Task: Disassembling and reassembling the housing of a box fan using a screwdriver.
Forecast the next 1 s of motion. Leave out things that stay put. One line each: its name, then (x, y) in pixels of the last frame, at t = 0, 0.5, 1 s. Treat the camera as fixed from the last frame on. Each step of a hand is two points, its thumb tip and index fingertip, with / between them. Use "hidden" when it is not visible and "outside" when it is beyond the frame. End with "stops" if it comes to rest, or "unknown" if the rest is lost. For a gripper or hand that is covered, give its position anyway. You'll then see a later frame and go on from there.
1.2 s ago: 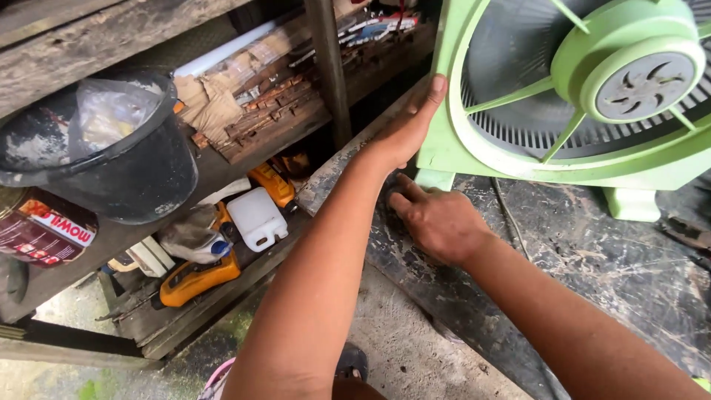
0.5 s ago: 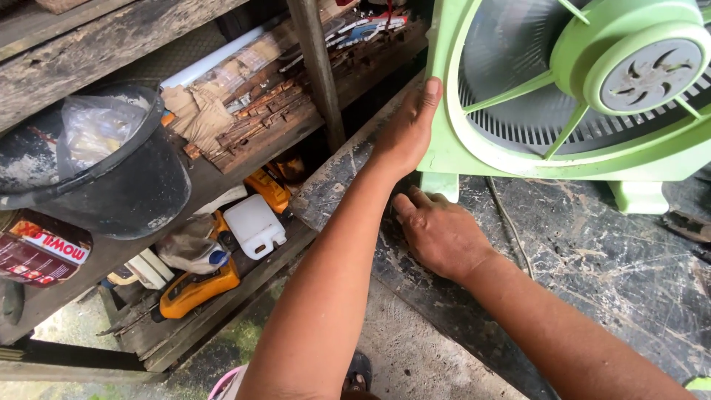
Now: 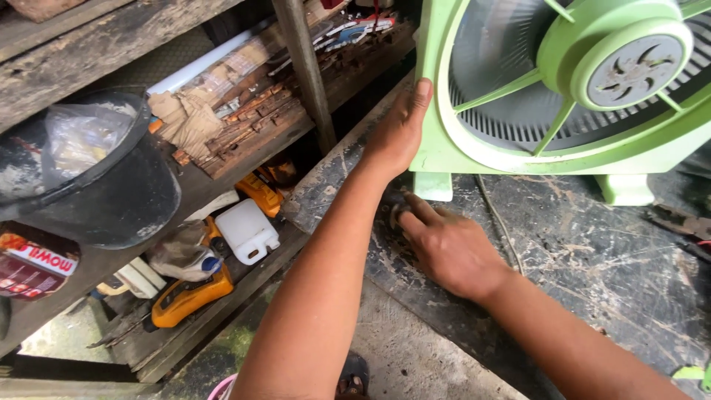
green box fan: (578, 78) (586, 68) (603, 67)
small black round cap: (399, 212) (420, 209) (439, 206)
left hand: (428, 70)/(427, 104) (432, 71)/(425, 85) (435, 86)/(425, 98)
right hand: (412, 235)/(407, 226) (441, 216)/(441, 213) (483, 255)/(485, 232)

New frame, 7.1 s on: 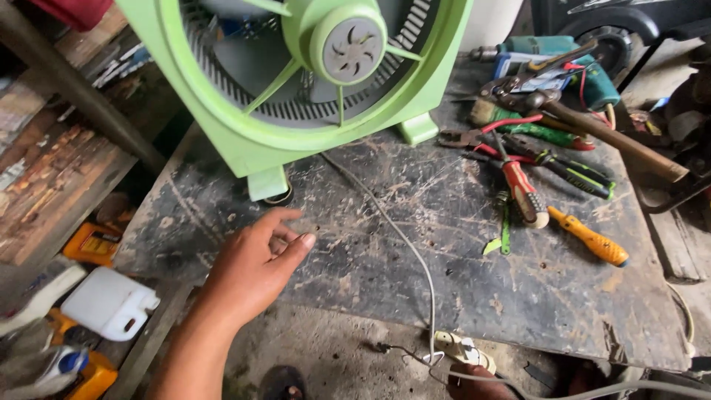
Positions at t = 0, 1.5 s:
grey power cord: (413, 250) (395, 281)
left hand: (310, 238)/(302, 216) (397, 321)/(411, 314)
right hand: (453, 378)/(453, 379) outside/(429, 354)

